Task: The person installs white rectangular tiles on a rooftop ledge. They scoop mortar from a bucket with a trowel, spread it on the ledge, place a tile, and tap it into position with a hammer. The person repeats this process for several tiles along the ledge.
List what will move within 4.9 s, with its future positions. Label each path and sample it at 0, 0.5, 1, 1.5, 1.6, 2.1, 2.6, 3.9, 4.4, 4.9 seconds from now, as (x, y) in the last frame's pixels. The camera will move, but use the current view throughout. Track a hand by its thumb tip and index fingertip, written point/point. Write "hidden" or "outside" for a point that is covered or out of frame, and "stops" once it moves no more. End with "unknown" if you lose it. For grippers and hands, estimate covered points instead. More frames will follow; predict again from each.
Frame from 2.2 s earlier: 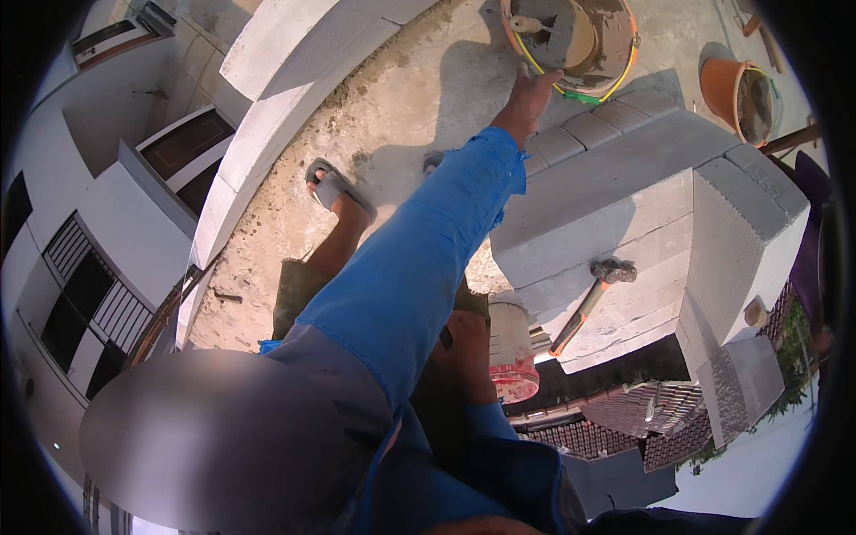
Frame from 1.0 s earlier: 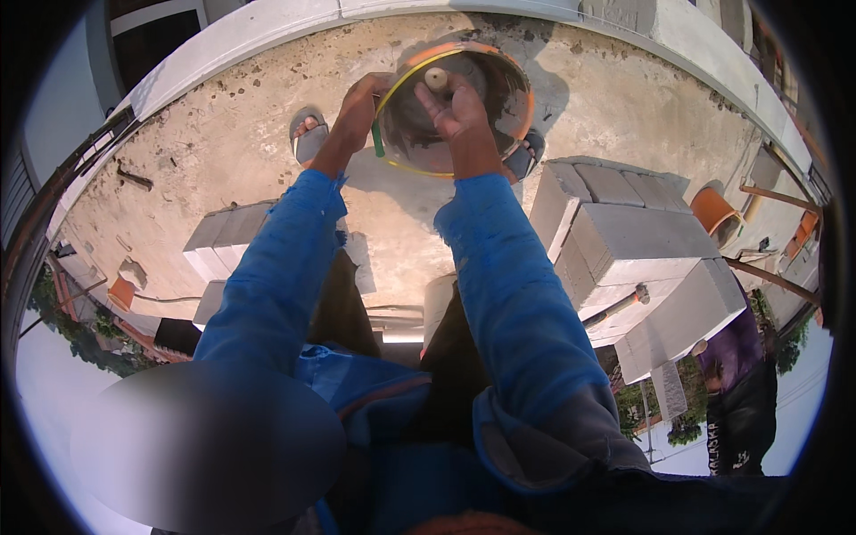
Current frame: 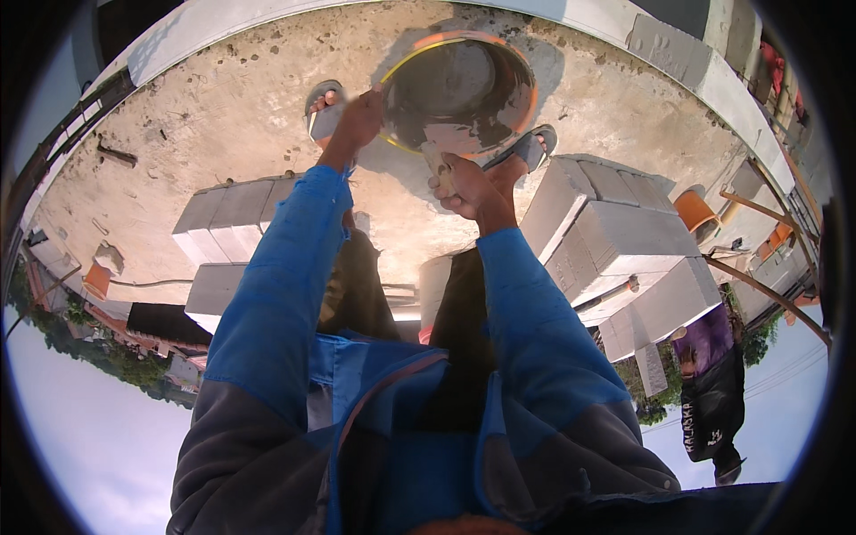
orange mortar bucket with yellow handle: (456, 96) (440, 87) (455, 71) (460, 70) (480, 73) (481, 75) (474, 81) (428, 70) stops
trowel with wooden handle: (435, 150) (387, 113) (477, 51) (529, 77) (528, 97) (513, 97) (487, 95) (467, 95) (595, 25) (552, 10)
left hand: (379, 85)/(384, 109) (356, 107)/(372, 119) (392, 51)/(391, 69) (467, 63)/(446, 72) (486, 63)/(464, 70) (478, 58)/(455, 64) (437, 64)/(424, 77) (336, 78)/(325, 67) (388, 295)/(377, 266) (396, 276)/(380, 255)
right hand: (445, 155)/(432, 161) (401, 120)/(384, 120) (468, 73)/(476, 61) (524, 112)/(527, 88) (518, 117)/(524, 96) (512, 123)/(522, 107) (488, 124)/(499, 111) (516, 129)/(507, 122) (626, 75)/(638, 64) (580, 54)/(594, 39)

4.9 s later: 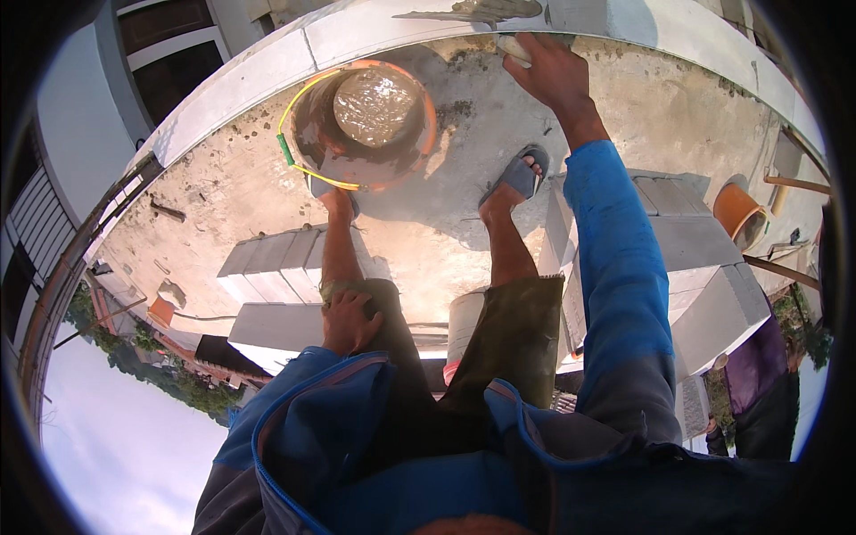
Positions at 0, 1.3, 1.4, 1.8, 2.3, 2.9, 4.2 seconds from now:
orange mortar bucket with yellow handle: (364, 126) (369, 127) (378, 128) (391, 140) (398, 144) (362, 150) (362, 150)
trowel with wooden handle: (492, 23) (352, 99) (373, 70) (457, 126) (401, 182) (426, 123) (347, 83)
left hand: (379, 317)/(367, 298) (311, 126)/(320, 129) (317, 134)/(331, 138) (342, 143)/(349, 151) (335, 150)/(344, 160) (304, 210)/(308, 202) (372, 321)/(360, 300)
right hand: (509, 61)/(520, 38) (390, 113)/(381, 90) (401, 96)/(397, 75) (465, 148)/(475, 127) (398, 216)/(407, 197) (464, 156)/(460, 140) (354, 89)/(346, 62)

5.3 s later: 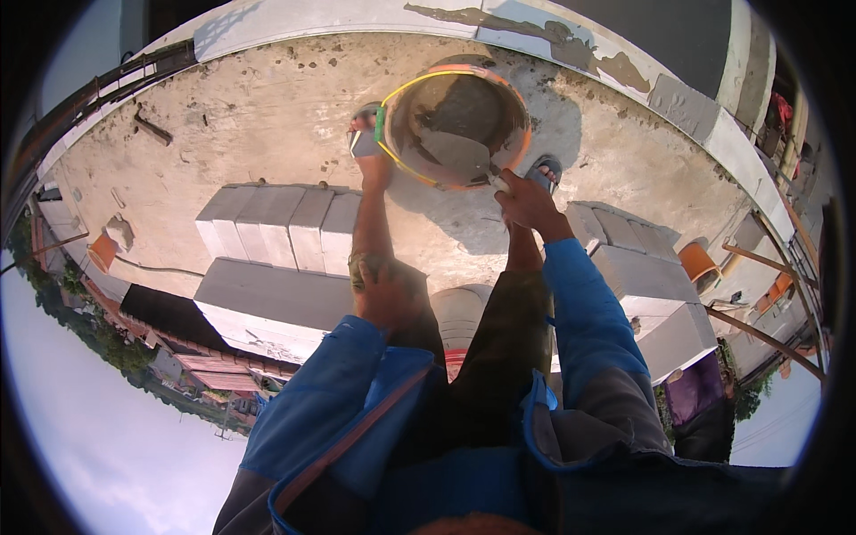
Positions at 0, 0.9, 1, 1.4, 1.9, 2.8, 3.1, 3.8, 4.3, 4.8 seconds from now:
trowel with wooden handle: (471, 163) (438, 21) (446, 23) (523, 54) (572, 72) (473, 140) (426, 150) (485, 143) (645, 138) (729, 168)
left hand: (420, 302)/(404, 278) (416, 299)/(401, 276) (417, 301)/(401, 277) (416, 303)/(399, 278) (417, 299)/(399, 277) (410, 292)/(395, 271) (395, 287)/(378, 264) (389, 279)/(373, 256) (426, 280)/(401, 257) (455, 276)/(425, 253)
right hand: (499, 194)/(498, 173) (449, 46)/(445, 17) (458, 48)/(456, 20) (535, 84)/(542, 60) (582, 114)/(594, 100) (474, 173)/(478, 165) (423, 181)/(429, 176) (492, 193)/(491, 168) (648, 178)/(638, 174) (728, 231)/(735, 202)

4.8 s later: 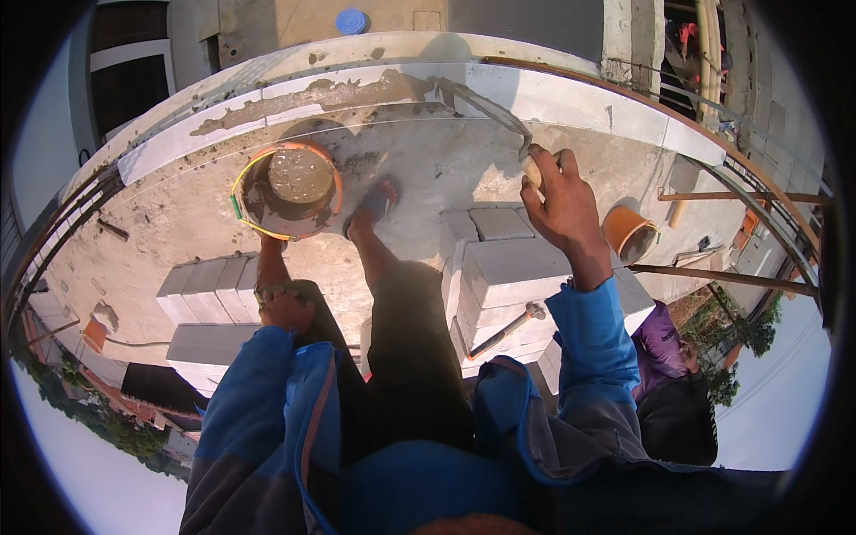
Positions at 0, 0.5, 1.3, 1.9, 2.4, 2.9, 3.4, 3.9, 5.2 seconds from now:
trowel with wooden handle: (502, 118) (531, 101) (492, 125) (316, 205) (283, 212) (409, 142) (464, 181) (319, 205) (277, 193)
white rectangular block tile: (629, 301) (629, 301) (629, 301) (629, 301) (629, 301) (629, 301) (629, 301) (629, 301) (606, 374)
left hand: (310, 306)/(291, 294) (326, 309)/(310, 298) (292, 317)/(286, 304) (281, 324)/(275, 310) (298, 321)/(288, 307) (309, 313)/(296, 300) (317, 314)/(302, 302) (281, 318)/(272, 301) (359, 329)/(352, 313)
right hand: (532, 182)/(528, 148) (597, 126)/(567, 101) (516, 191)/(518, 161) (304, 229)/(311, 221) (294, 241)/(294, 220) (421, 173)/(417, 163) (479, 222)/(471, 212) (297, 247)/(314, 221) (610, 298)/(637, 295)

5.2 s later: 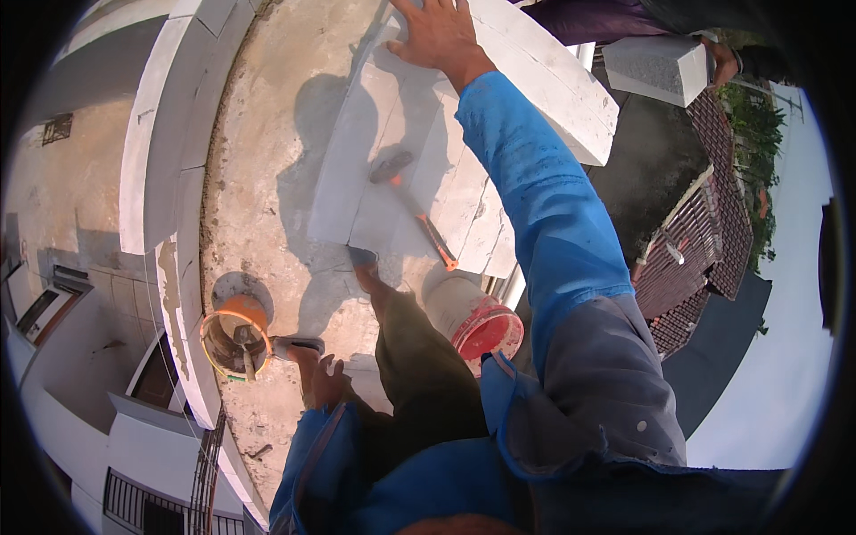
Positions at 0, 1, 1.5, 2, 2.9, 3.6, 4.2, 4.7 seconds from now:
white rectangular block tile: (528, 74) (445, 87) (435, 175) (352, 405) (351, 380) (259, 432) (118, 372) (118, 391)
left hand: (340, 362)/(332, 355) (353, 452)/(347, 452) (368, 512)/(228, 495) (353, 519)/(282, 534) (343, 498)/(276, 499) (269, 499)/(209, 482) (154, 359)/(132, 311) (359, 415)/(357, 390)
right hand: (395, 41)/outside (504, 124)/(497, 62) (556, 283)/(550, 174) (401, 349)/(355, 312) (407, 298)/(372, 225) (302, 431)/(232, 399) (140, 485)/(110, 469) (125, 411)/(101, 406)

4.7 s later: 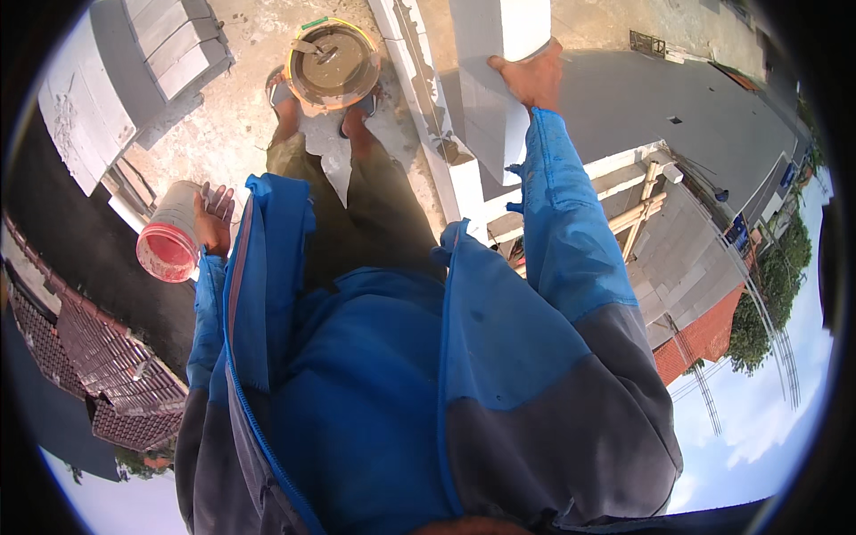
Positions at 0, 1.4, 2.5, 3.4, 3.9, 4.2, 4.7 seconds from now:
white rectangular block tile: (499, 67) (438, 59) (428, 48) (440, 101) stops
hammer with orange and black handle: (279, 264) (279, 264) (279, 264) (279, 264) (297, 276) (297, 278) (428, 181)
left hand: (194, 192)/(208, 183) (291, 84)/(282, 75) (298, 104)/(293, 90) (173, 89)/(170, 89) (219, 86)/(227, 73) (423, 81)/(444, 69) (434, 91)/(462, 71)
right hand: (495, 60)/(546, 47) (427, 84)/(473, 61) (433, 103)/(458, 67) (322, 265)/(329, 266) (286, 271)/(290, 280) (292, 275)/(290, 277) (416, 182)/(414, 182)

